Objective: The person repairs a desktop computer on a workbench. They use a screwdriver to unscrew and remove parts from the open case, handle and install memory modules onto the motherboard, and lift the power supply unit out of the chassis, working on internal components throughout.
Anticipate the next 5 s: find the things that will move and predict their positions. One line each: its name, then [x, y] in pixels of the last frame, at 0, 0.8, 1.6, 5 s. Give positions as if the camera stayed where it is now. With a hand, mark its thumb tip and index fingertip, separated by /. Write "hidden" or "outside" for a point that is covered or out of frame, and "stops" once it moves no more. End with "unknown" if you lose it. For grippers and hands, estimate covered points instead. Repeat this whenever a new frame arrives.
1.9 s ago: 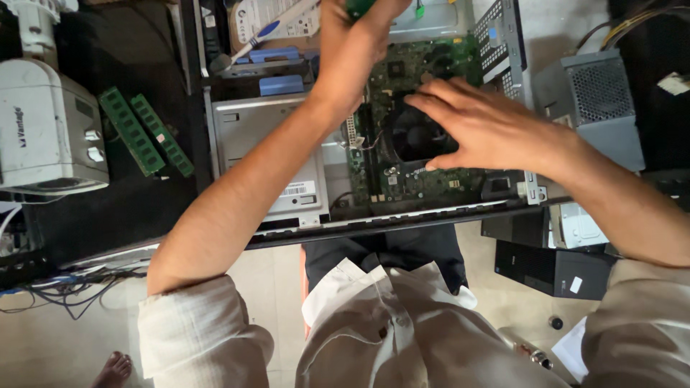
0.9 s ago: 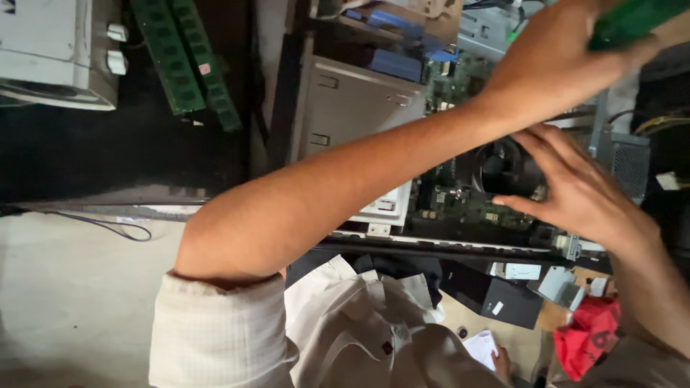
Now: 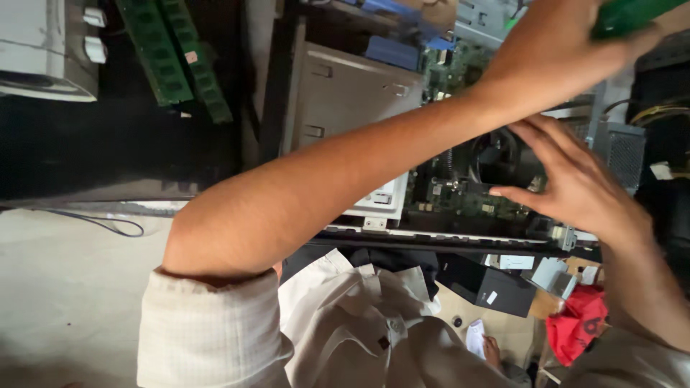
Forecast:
green-handled screwdriver: [627, 17] [489, 169] [460, 165] hidden
left hand: [648, 41]/[641, 0] [482, 203]/[499, 151] [451, 186]/[461, 148] outside
right hand: [497, 194]/[515, 118] [521, 229]/[523, 225] [522, 236]/[515, 231] [516, 154]/[521, 142]

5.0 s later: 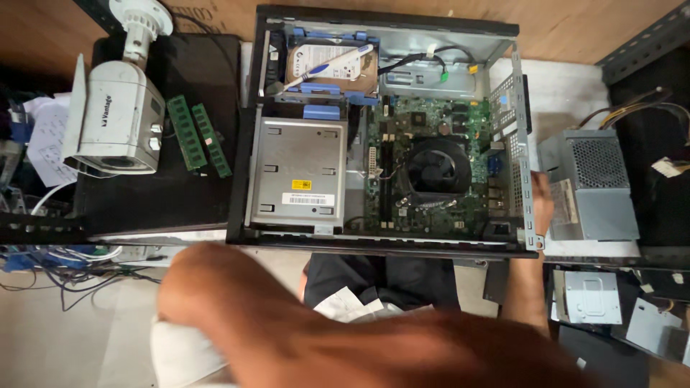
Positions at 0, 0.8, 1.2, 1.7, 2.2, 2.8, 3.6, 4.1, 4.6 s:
green memory module: [187, 134] [187, 112] [198, 101] [219, 80] [375, 78] [375, 153] [377, 167] [382, 186] [385, 187]
thin fan cable with white connector: [384, 177] [384, 177] [384, 177] [384, 177] [404, 175] [428, 172] [416, 135] hidden hidden
left hand: outside/[505, 373] [213, 145]/[183, 130] [208, 140]/[181, 113] [216, 114]/[218, 86] [378, 103]/[386, 87] [367, 149]/[378, 144] [367, 176]/[380, 155] [377, 197]/[376, 186] [376, 194]/[385, 182]
right hand: [520, 183]/[521, 171] [559, 214]/[568, 201] [543, 215]/[553, 202] [512, 205]/[521, 188] [392, 188]/[384, 172] [408, 188]/[412, 175] [410, 149]/[415, 149] [400, 142]/[393, 135] [403, 141]/[392, 139]

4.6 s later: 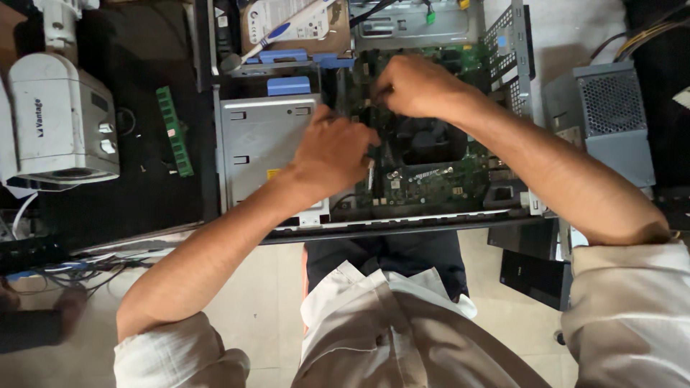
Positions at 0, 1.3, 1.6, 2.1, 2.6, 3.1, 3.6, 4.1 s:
thin fan cable with white connector: hidden hidden [401, 160] [395, 194] [396, 196] [400, 167] stops
left hand: [364, 165]/[372, 150] [356, 153]/[364, 139] [360, 155]/[368, 144] [358, 147]/[368, 148] [357, 146]/[365, 153] [343, 157]/[359, 161] [355, 159]/[368, 161] [358, 160]/[365, 162]
right hand: [388, 100]/[377, 99] [399, 112]/[389, 107] [428, 178]/[398, 177] [425, 200]/[402, 197] [425, 201]/[418, 191] [418, 191]/[404, 185] [415, 182]/[405, 184] [413, 184]/[403, 184]

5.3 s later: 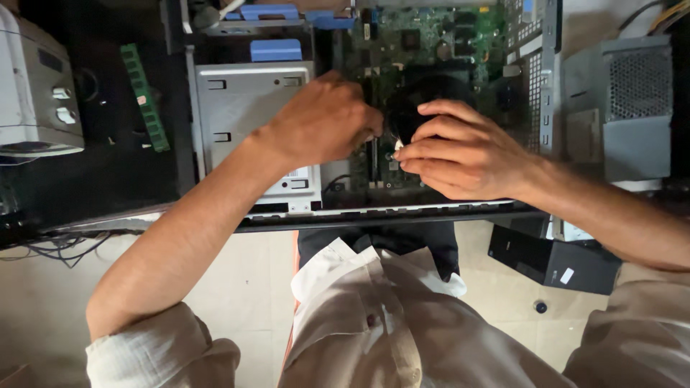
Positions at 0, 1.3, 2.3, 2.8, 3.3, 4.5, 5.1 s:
left hand: [362, 134]/[370, 135] [346, 132]/[374, 134] [354, 134]/[360, 139] [356, 130]/[367, 130] [359, 121]/[368, 127] [359, 124]/[375, 125] [372, 123]/[381, 120]
right hand: [420, 166]/[405, 164] [418, 169]/[403, 167] [417, 172]/[402, 167] [419, 167]/[403, 163] [418, 166]/[405, 164] [420, 168]/[405, 164] [409, 170]/[388, 157]

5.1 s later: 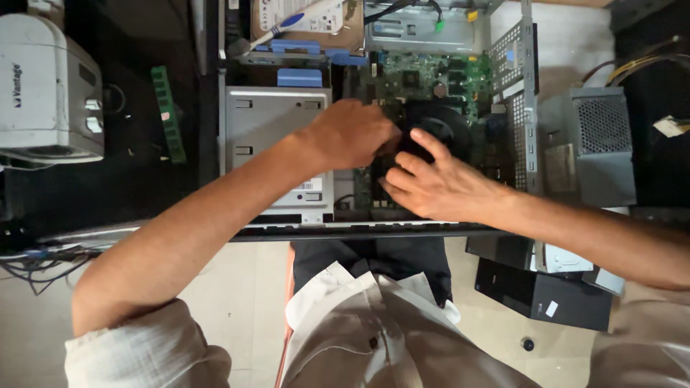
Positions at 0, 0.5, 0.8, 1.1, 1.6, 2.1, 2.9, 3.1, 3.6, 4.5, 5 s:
green memory module: [381, 164] [386, 153] [389, 150] [389, 151] [389, 151] [387, 153] [388, 156] [387, 153] [383, 151] stops
left hand: [372, 149]/[380, 148] [374, 121]/[383, 117] [376, 113]/[400, 105] [381, 112]/[388, 111] [381, 112]/[387, 109] [396, 128]/[388, 106] [392, 128]/[387, 104] [393, 127]/[392, 96] [386, 126]/[374, 111] [384, 122]/[377, 105] [379, 104]/[380, 93]
right hand: [407, 193]/[388, 180] [419, 196]/[395, 186] [423, 196]/[399, 186] [421, 197]/[400, 184] [420, 198]/[399, 183] [419, 197]/[399, 183] [416, 198]/[401, 185] [414, 198]/[399, 183] [404, 204]/[398, 183] stops

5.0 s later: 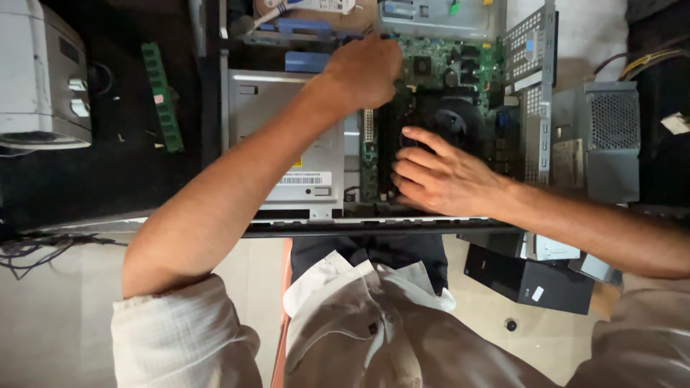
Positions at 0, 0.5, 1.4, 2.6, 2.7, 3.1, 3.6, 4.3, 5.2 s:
left hand: [384, 89]/[385, 77] [384, 87]/[388, 81] [393, 79]/[397, 77] [403, 86]/[402, 82] [401, 86]/[401, 84] [398, 84]/[402, 79] [406, 88]/[402, 81] [387, 81]/[388, 78] [174, 118]/[148, 79]
right hand: [405, 198]/[399, 175] [405, 199]/[402, 175] [412, 193]/[403, 177] [413, 180]/[405, 161] [418, 181]/[403, 167] [416, 179]/[405, 169] [417, 180]/[406, 164] [408, 180]/[402, 163] [386, 76]/[385, 64]

